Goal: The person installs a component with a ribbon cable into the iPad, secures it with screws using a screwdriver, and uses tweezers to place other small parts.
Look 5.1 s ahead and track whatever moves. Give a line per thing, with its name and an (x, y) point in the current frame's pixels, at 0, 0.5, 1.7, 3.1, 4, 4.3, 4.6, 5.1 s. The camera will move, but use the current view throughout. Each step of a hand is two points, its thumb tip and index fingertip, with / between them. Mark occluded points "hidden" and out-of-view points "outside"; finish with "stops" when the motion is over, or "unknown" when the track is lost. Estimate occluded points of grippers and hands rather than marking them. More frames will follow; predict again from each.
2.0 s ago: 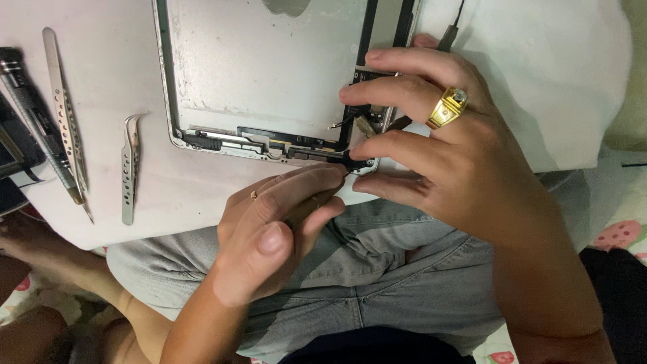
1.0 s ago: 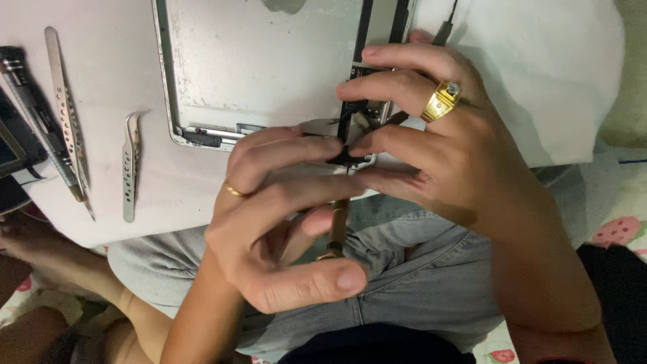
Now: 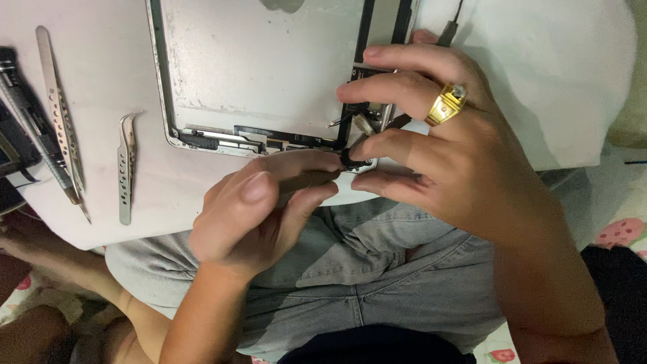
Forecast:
brass-colored precision screwdriver: (301, 182) (297, 175) (341, 218) (288, 160) (336, 193) (345, 218) (354, 231) (353, 234)
left hand: (324, 192)/(262, 176) (327, 191)/(250, 158) (359, 281)/(365, 171) (324, 177)/(243, 127) (347, 230)/(337, 183) (369, 270)/(358, 204) (390, 288)/(371, 198) (369, 252)/(386, 263)
right hand: (334, 178)/(367, 156) (333, 171)/(364, 153) (339, 159)/(373, 152) (333, 180)/(370, 157) (336, 175)/(375, 154) (339, 174)/(374, 154) (336, 181)/(384, 155) (338, 185)/(375, 155)

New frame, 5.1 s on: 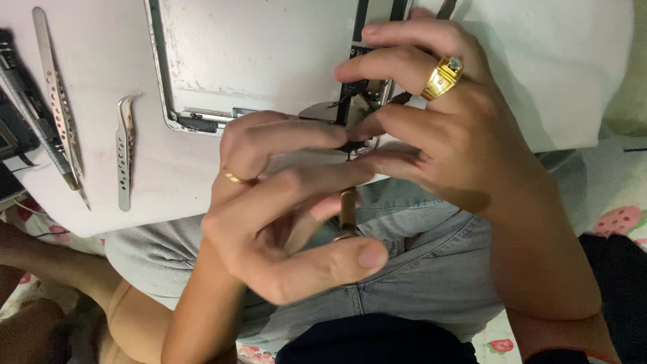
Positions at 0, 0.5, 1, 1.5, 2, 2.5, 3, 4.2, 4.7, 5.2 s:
brass-colored precision screwdriver: (348, 205) (348, 212) (336, 200) (264, 200) outside outside (245, 114) (265, 128) (294, 175) (313, 182)
left hand: (364, 222)/(381, 233) (363, 231)/(378, 195) (356, 224)/(364, 193) (256, 197)/(293, 170) outside outside (245, 120)/(230, 100) (278, 134)/(259, 117) (314, 180)/(304, 156) (331, 189)/(279, 207)
right hand: (333, 163)/(371, 133) (331, 157)/(368, 135) (330, 158)/(364, 136) (343, 173)/(358, 143) (342, 160)/(347, 137) (350, 125)/(376, 107) (336, 146)/(362, 113) (334, 121)/(366, 129) (333, 168)/(359, 127) (336, 171)/(364, 129)

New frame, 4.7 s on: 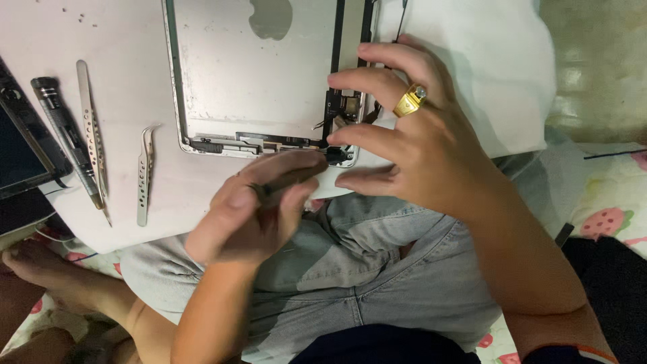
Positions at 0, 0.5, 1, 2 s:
brass-colored precision screwdriver: (288, 180) (301, 182) (333, 200) (342, 194)
left hand: (305, 184)/(295, 164) (318, 189)/(273, 199) (325, 216)/(338, 190) (332, 201)/(354, 222)
right hand: (323, 175)/(341, 139) (324, 177)/(345, 140) (325, 174)/(348, 140) (324, 167)/(355, 145)

